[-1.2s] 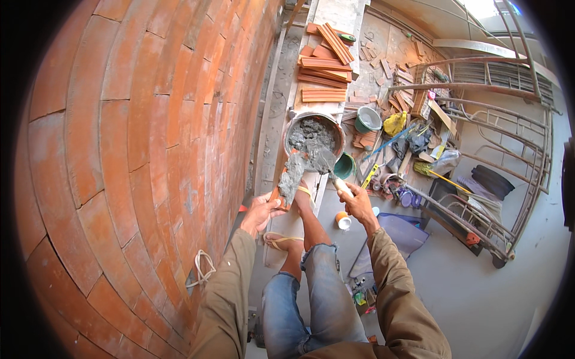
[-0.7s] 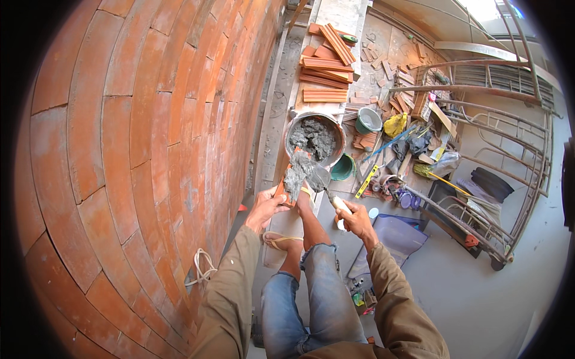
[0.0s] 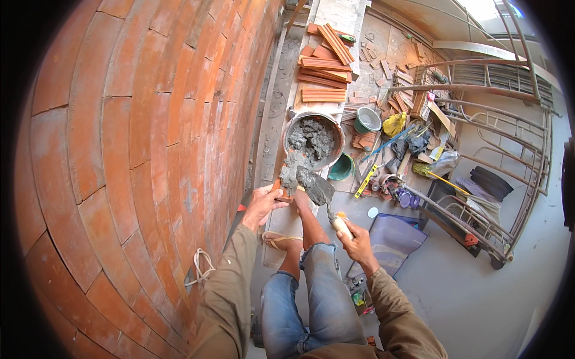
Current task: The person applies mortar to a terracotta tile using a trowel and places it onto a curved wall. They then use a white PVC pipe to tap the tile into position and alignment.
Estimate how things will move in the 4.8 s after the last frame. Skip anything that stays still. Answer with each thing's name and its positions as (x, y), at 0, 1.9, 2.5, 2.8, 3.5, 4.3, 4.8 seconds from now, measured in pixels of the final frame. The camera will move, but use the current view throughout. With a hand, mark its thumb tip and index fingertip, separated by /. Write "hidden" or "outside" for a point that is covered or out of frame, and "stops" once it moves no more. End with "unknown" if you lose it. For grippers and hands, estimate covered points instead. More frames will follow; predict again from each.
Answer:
terracotta tile: (289, 177) (284, 183) (283, 191) (288, 190) (285, 186) (285, 181) (293, 178)
trowel with pale handle: (329, 207) (327, 174) (327, 190) (332, 180) (323, 200) (328, 183) (318, 196)
left hand: (280, 190)/(286, 187) (266, 212)/(266, 193) (266, 211)/(270, 196) (268, 212)/(274, 197) (274, 204)/(279, 191) (272, 205)/(271, 187) (279, 203)/(277, 187)
right hand: (337, 233)/(339, 219) (336, 197)/(343, 184) (340, 209)/(337, 201) (342, 199)/(342, 190) (336, 221)/(338, 210) (341, 204)/(339, 195) (328, 215)/(326, 210)

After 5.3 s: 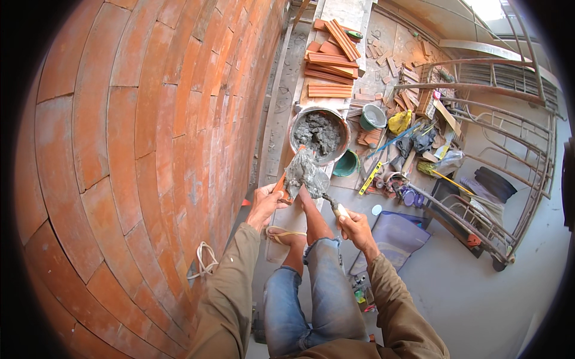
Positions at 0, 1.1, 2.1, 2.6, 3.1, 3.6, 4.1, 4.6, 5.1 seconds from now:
terracotta tile: (294, 173) (288, 173) (261, 229) (185, 353) outside outside outside outside outside
trowel with pale handle: (326, 197) (329, 211) (325, 168) stops
left hand: (281, 191)/(285, 184) (275, 188)/(280, 181) (236, 286)/(244, 268) outside outside unknown
right hand: (341, 218)/(336, 218) (352, 227)/(347, 228) (291, 187)/(271, 176) outside unknown

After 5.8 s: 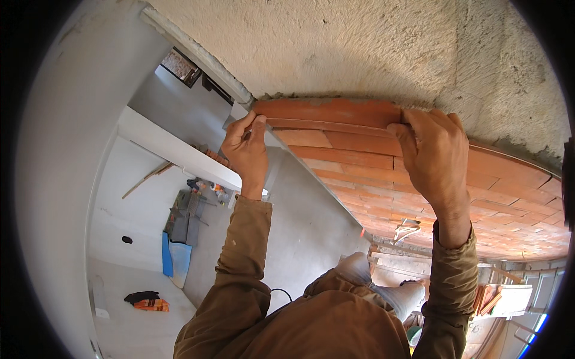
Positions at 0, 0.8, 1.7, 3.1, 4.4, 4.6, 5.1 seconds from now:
hammer with white PVC pipe handle: hidden hidden hidden hidden (469, 300) (469, 300) (456, 299)
left hand: (260, 119)/(254, 112) (271, 127)/(267, 123) (274, 132)/(266, 126) (261, 125)/(259, 126) (403, 274)/(401, 269) (390, 268)/(383, 265) (366, 270)/(357, 267)
right hand: (397, 125)/(410, 127) (395, 122)/(403, 124) (389, 137)/(398, 130) (419, 159)/(444, 145) (456, 320)/(447, 323) (455, 318)/(457, 320) (445, 317)/(450, 315)

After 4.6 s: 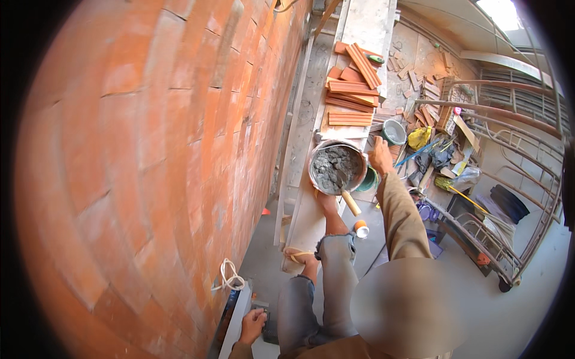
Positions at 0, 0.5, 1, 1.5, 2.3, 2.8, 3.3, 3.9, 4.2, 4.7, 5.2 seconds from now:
hammer with white PVC pipe handle: (342, 136) (341, 136) (317, 139) (243, 356) outside outside outside outside outside outside outside
left hand: (264, 315)/(263, 312) (272, 316)/(272, 317) (274, 291)/(271, 283) (260, 335)/(240, 328) outside outside outside outside stops
right hand: (370, 149)/(375, 141) (368, 143)/(368, 134) (318, 141)/(313, 128) (249, 356)/(249, 350) outside outside outside unknown

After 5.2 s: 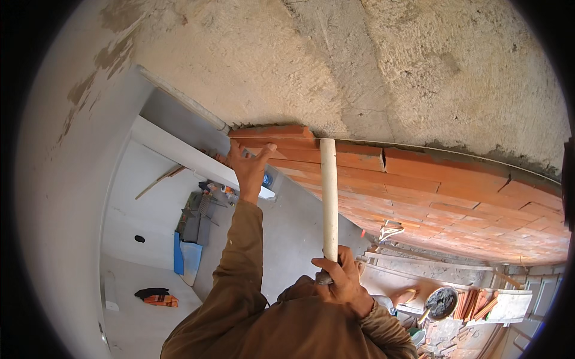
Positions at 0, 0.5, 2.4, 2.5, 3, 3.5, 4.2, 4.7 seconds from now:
hammer with white PVC pipe handle: (330, 206) (335, 208) (330, 207) (325, 206) (310, 214) (308, 210) (330, 207) (328, 207)
right hand: (318, 278)/(315, 262) (322, 274)/(340, 241) (323, 271)/(337, 237) (323, 270)/(337, 237) (315, 281)/(326, 248) (309, 279)/(322, 241) (325, 271)/(342, 237) (326, 271)/(340, 238)

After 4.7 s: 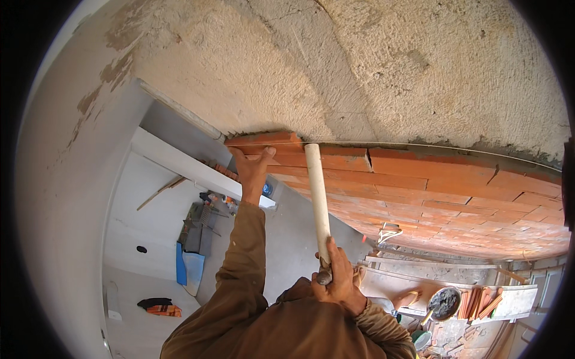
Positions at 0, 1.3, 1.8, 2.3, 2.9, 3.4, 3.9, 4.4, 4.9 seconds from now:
hammer with white PVC pipe handle: (320, 208) (347, 238) (317, 222) (325, 232) (289, 227) (249, 219) (242, 202) (271, 213) (323, 225)
left hand: (273, 147)/(236, 143) (262, 155)/(242, 149) (246, 158)/(240, 152) (266, 155)/(246, 149) (244, 161)/(238, 154) (241, 156)/(242, 153) (241, 154)/(241, 154) (242, 154)/(241, 150) (290, 161)/(258, 151)
right hand: (320, 271)/(332, 237) (348, 291)/(359, 265) (323, 285)/(331, 251) (328, 291)/(337, 255) (296, 281)/(287, 253) (246, 271)/(241, 257) (233, 253)/(229, 239) (260, 273)/(255, 256) (295, 289)/(294, 266)

